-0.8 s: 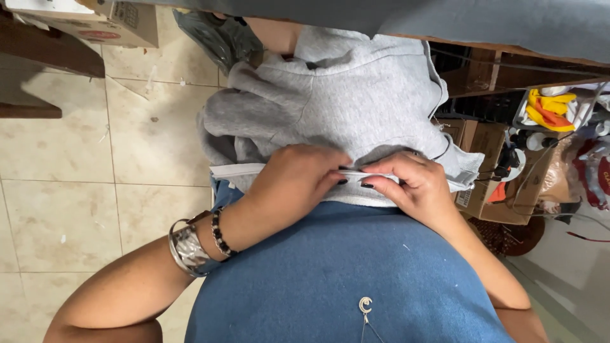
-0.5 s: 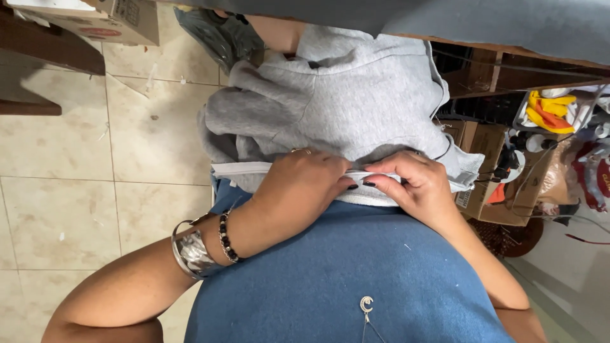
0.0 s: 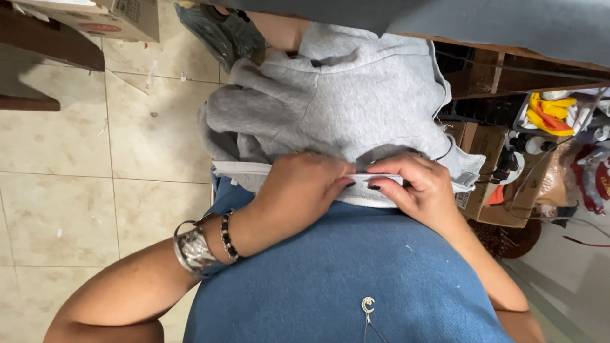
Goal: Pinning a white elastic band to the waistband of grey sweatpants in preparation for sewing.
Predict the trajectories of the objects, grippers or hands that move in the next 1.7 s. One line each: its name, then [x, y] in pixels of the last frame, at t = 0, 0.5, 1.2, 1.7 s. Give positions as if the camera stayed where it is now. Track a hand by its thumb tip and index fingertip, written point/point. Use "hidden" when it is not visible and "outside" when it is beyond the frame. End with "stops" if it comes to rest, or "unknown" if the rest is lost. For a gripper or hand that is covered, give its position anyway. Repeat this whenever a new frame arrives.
grey sweatpants: [345, 112] [343, 111] [335, 109] [331, 109]
left hand: [351, 179]/[338, 186] [346, 181]/[346, 180] [340, 166]/[329, 176] [344, 167]/[326, 180]
right hand: [368, 183]/[369, 169] [370, 188]/[375, 177] [357, 182]/[360, 167] [361, 172]/[366, 171]

